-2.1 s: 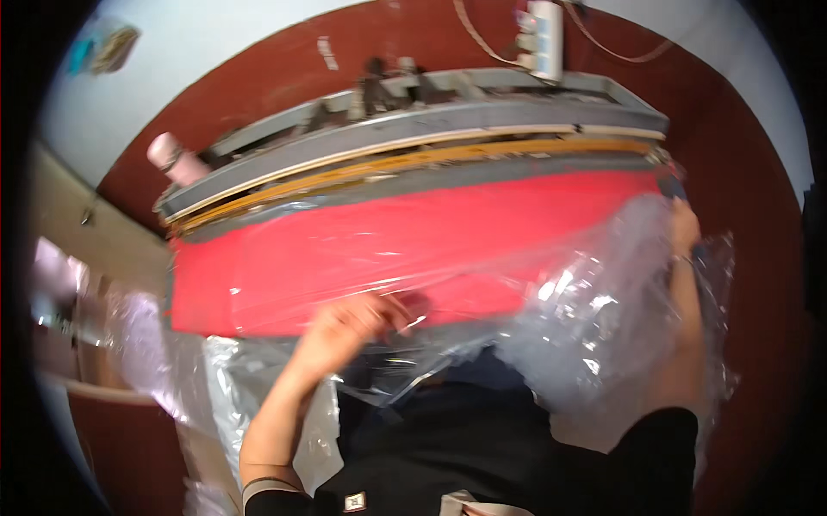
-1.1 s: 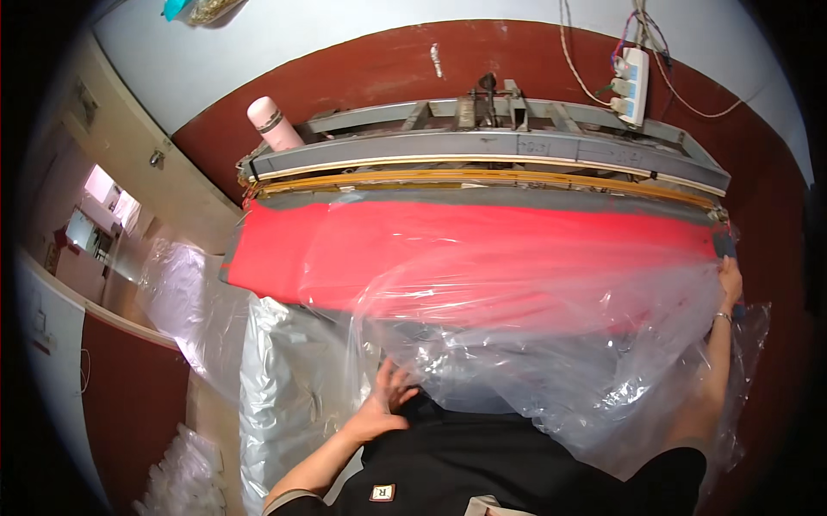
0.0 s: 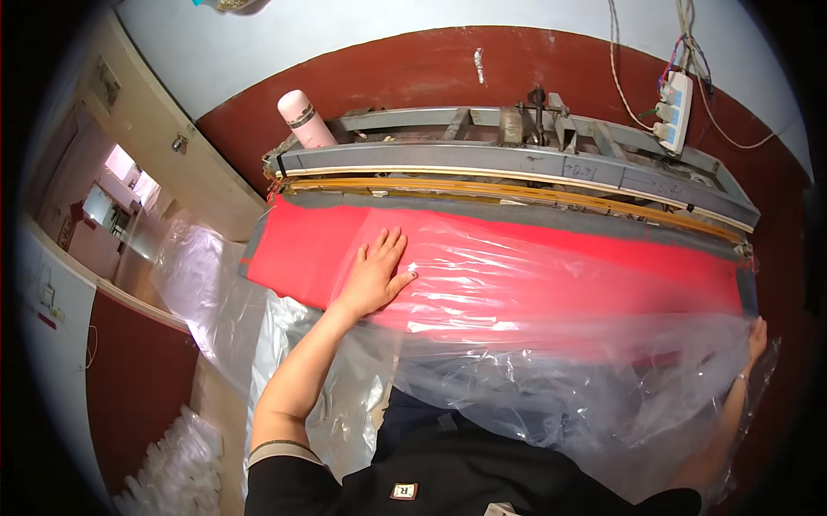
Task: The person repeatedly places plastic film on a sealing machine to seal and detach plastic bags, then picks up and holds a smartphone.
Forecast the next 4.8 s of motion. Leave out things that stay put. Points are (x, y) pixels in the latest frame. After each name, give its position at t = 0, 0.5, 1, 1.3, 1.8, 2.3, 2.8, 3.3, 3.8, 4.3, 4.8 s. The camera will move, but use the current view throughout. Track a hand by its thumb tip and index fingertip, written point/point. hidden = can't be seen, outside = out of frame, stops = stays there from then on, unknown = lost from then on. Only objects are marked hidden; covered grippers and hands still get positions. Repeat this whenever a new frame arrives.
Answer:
clear plastic film sheet: (549, 355) (555, 348) (577, 351) (557, 331) (553, 305) (555, 305) (554, 309) (549, 344) (578, 371) (650, 470) (581, 423)
left hand: (412, 274)/(402, 237) (389, 213)/(384, 201) (353, 185)/(351, 185) (311, 199)/(311, 205) (308, 182)/(308, 190) (302, 183)/(301, 191) (304, 185)/(305, 189) (279, 221)/(282, 218) (282, 218)/(284, 216) (275, 227)/(279, 221) (263, 303)/(257, 300)
right hand: (760, 316)/(755, 318) (764, 337)/(757, 341) (762, 302)/(762, 305) (731, 249)/(728, 255) (722, 230)/(723, 238) (727, 240)/(727, 243) (730, 241)/(727, 242) (628, 405)/(634, 390) (640, 475)/(647, 470) unknown

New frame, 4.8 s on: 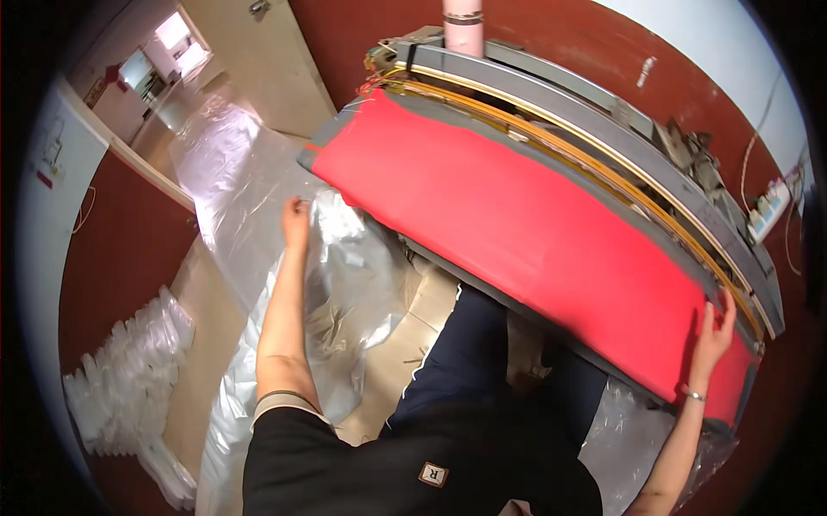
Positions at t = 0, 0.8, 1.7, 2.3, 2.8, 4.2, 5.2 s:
clear plastic film sheet: (323, 303) (308, 293) (303, 309) (298, 326) (305, 339) (560, 349) (576, 360)
left hand: (306, 203)/(298, 198) (331, 219)/(328, 220) (277, 282)/(277, 282) (297, 266)/(291, 268) (380, 256)/(387, 250) (458, 176)/(441, 143) (406, 158)/(397, 133)
right hand: (712, 307)/(725, 290) (654, 262)/(655, 253) (651, 262)/(652, 256) (640, 260)/(641, 254) (390, 309)/(382, 287) (757, 382)/(755, 385) (721, 404)/(722, 407)

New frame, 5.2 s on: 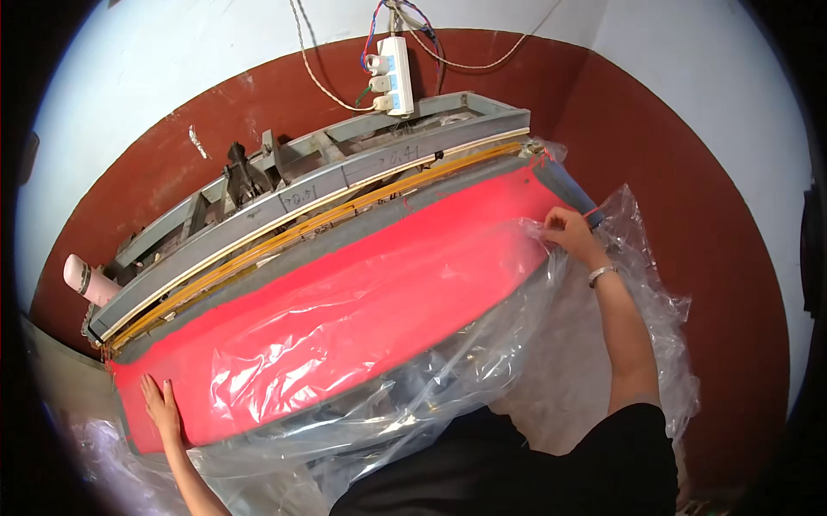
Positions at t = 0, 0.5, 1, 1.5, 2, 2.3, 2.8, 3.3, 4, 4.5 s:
clear plastic film sheet: (375, 381) (369, 374) (364, 372) (390, 349) (374, 357) (369, 364) (362, 369) (347, 382) (286, 371) (286, 371)
left hand: (164, 385)/(146, 375) (150, 391)/(134, 386) (142, 396)/(127, 393) unknown
right hand: (546, 231)/(550, 231) (520, 217)/(516, 205) (508, 242)/(518, 216) (621, 157)/(640, 148) (566, 194)/(575, 168) (545, 214)/(552, 201) (505, 222)/(511, 190) (503, 203)/(513, 182) (398, 164)/(394, 136) (388, 166)/(382, 139)

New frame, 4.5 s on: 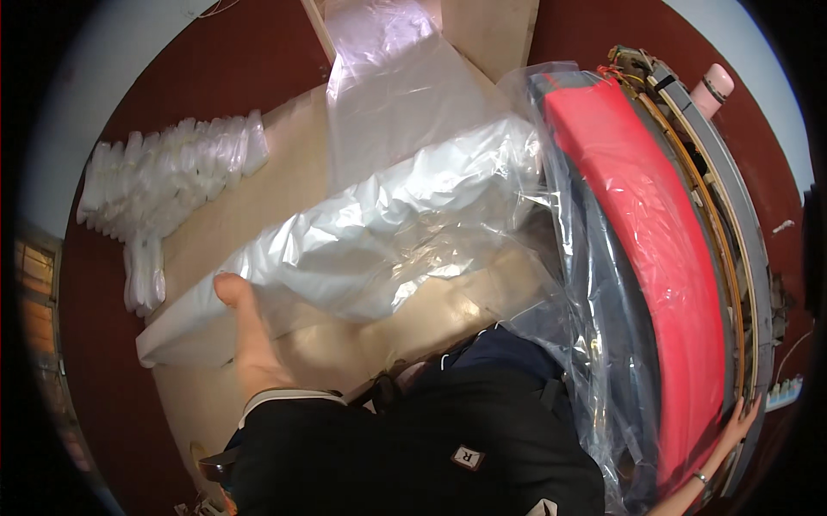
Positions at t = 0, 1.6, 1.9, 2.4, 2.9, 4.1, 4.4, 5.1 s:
clear plastic film sheet: (614, 290) (614, 290) (614, 290) (636, 404) (641, 405) (596, 340) (592, 334) (587, 348)
clear plastic film sheet: (349, 245) (612, 397) (623, 407) (606, 398) (607, 394) (585, 351) (562, 359) (567, 361)
left hand: (228, 270)/(229, 273) (692, 315)/(688, 312) (694, 321)/(691, 318) (692, 340)/(688, 337) (693, 342)/(688, 340) (611, 217)/(627, 207) (513, 299)/(510, 301) (647, 191)/(648, 184)
right hand: (747, 400)/(761, 393) (675, 511)/(672, 512) outside (686, 499)/(689, 502) (684, 501)/(679, 510) (687, 504)/(684, 508) (686, 505)/(684, 508) outside

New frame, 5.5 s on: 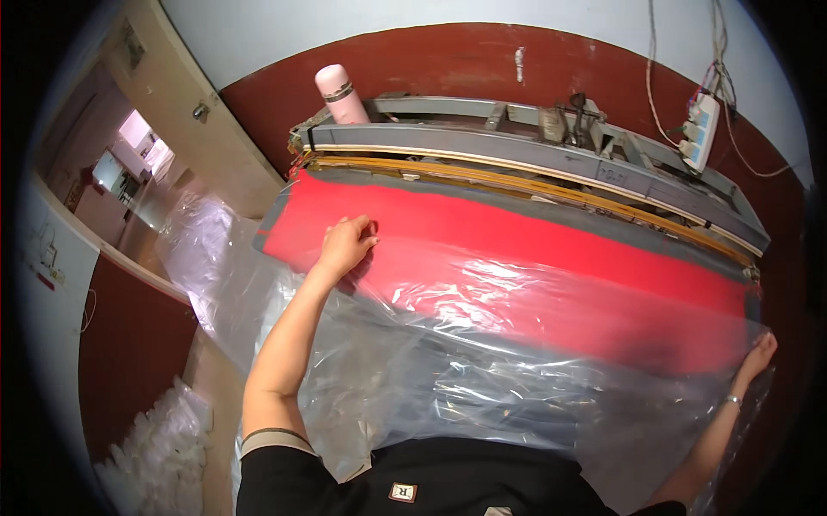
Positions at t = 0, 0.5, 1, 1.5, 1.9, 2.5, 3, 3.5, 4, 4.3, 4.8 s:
clear plastic film sheet: (510, 355) (542, 328) (543, 325) (534, 320) (477, 327) (509, 342) (508, 340) (511, 337) (532, 324) (531, 318) (528, 328)
clear plastic film sheet: (491, 381) (542, 349) (546, 335) (532, 338) (466, 341) (495, 361) (494, 358) (496, 355) (523, 340) (531, 327) (529, 337)
left hand: (374, 242)/(370, 229) (348, 166)/(349, 174) (360, 162)/(357, 170) (360, 164)/(359, 163) (318, 192)/(313, 191) (445, 305)/(434, 260) (435, 246)/(424, 225) (436, 225)/(425, 198) (408, 172)/(410, 176) (409, 164)/(406, 169) (383, 170)/(378, 167)
right hand: (768, 335)/(766, 332) (747, 277)/(745, 280) (739, 261)/(741, 265) (750, 262)/(751, 263) (572, 228)/(577, 209) (725, 301)/(726, 311) (724, 303)/(725, 314) (732, 304)/(731, 309) (716, 257)/(714, 262) (710, 243)/(712, 248) (710, 247)/(713, 249)

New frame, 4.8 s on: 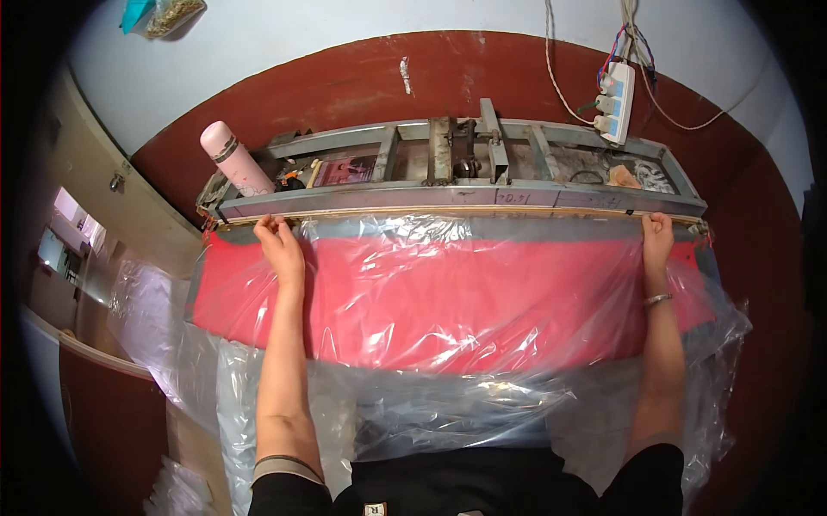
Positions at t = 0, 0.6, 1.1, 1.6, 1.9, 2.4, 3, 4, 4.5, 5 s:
clear plastic film sheet: (465, 348) (485, 377) (458, 403) (413, 381) (414, 365) (494, 373) (561, 369) (478, 406) (458, 369) (447, 356)
clear plastic film sheet: (465, 361) (484, 390) (457, 416) (410, 394) (412, 379) (492, 385) (564, 385) (466, 425) (454, 389) (446, 376)
left hand: (283, 223)/(278, 220) (466, 277)/(460, 280) (439, 305)/(433, 296) (390, 275)/(362, 241) (244, 284)/(227, 276) (280, 238)/(275, 234) (663, 335)/(665, 314) (216, 481)/(211, 467) (203, 273)/(189, 260) (237, 281)/(231, 273)
right hand: (646, 218)/(650, 219) (710, 273)/(720, 261) (469, 306)/(465, 292) (489, 246)/(483, 250) (667, 241)/(664, 239) (711, 264)/(711, 263) (711, 257)/(706, 263) (701, 249)/(700, 255) (706, 254)/(703, 262) (710, 259)/(709, 264)

